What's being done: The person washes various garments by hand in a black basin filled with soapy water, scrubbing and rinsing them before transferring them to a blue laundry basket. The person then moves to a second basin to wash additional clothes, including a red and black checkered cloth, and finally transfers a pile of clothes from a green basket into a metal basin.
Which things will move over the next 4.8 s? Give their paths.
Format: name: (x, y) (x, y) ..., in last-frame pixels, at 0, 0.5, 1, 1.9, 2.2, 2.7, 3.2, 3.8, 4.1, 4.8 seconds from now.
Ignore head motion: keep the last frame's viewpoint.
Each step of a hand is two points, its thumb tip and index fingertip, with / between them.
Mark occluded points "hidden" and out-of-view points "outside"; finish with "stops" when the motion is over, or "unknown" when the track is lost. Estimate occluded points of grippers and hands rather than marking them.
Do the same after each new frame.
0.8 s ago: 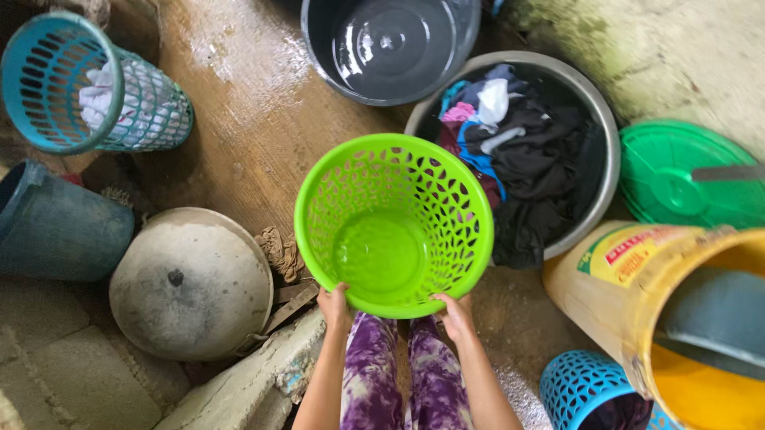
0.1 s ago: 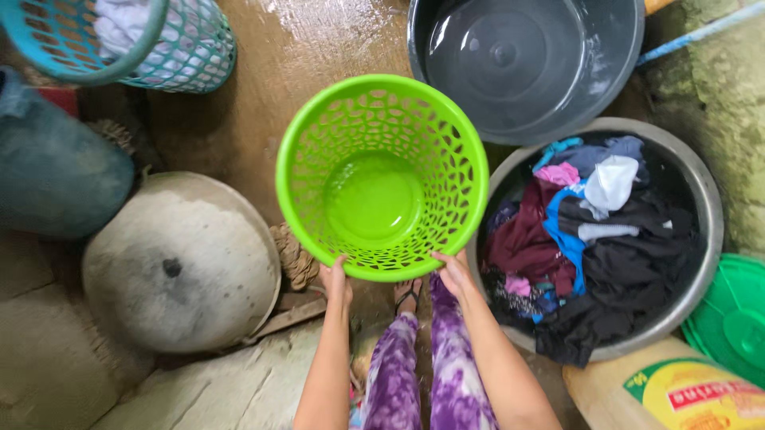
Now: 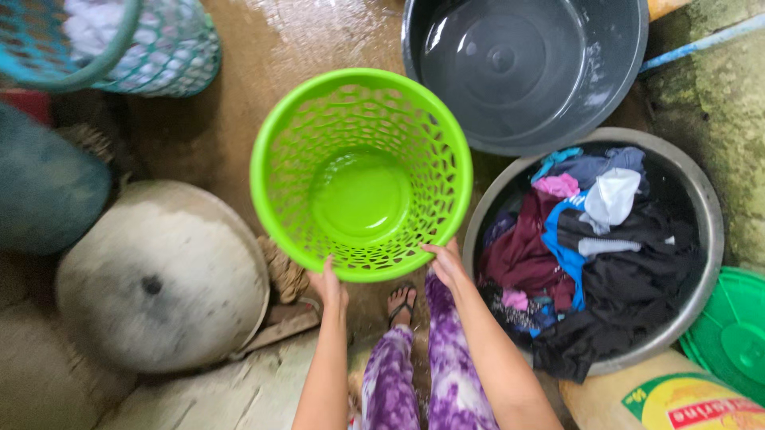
green perforated laundry basket: (361, 177) (326, 115) (321, 85) (332, 119) (334, 135) (300, 165) (312, 167) stops
black plastic basin: (524, 60) (518, 61) (511, 64) (514, 72) (520, 46) stops
left hand: (331, 259)/(314, 254) (356, 219)/(338, 236) (349, 191)/(328, 196) (346, 227)/(328, 231) (350, 240)/(333, 253) (305, 259)/(281, 254) (526, 352)/(519, 321) outside outside (618, 410)/(615, 392)
right hand: (422, 247)/(434, 223) (500, 152)/(489, 156) (489, 142)/(484, 148) (507, 152)/(500, 154) (464, 162)/(455, 162) (373, 238)/(390, 214) (597, 412)/(600, 395) outside outside outside

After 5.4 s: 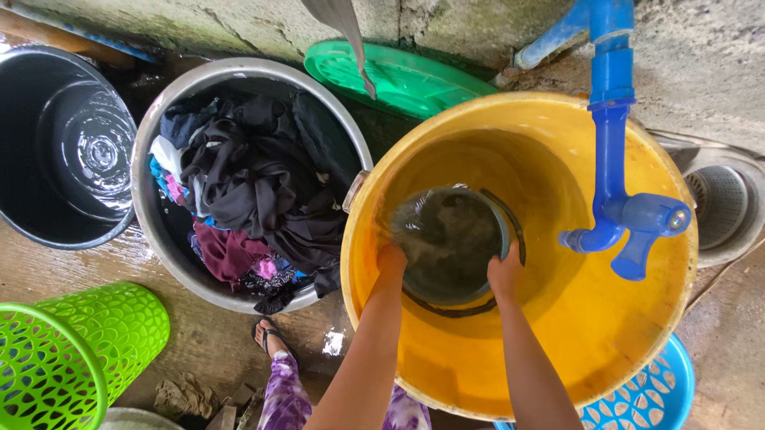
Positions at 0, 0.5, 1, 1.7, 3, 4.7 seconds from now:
small gray-teal bucket: (452, 247) (463, 258) (462, 267) (450, 392) outside outside
left hand: (405, 247)/(395, 235) (410, 247)/(400, 234) (407, 264)/(398, 248) (351, 345)/(342, 327) (27, 230)/(32, 212) outside
right hand: (497, 259)/(515, 241) (502, 278)/(524, 263) (508, 282)/(508, 272) (550, 379)/(569, 350) outside outside

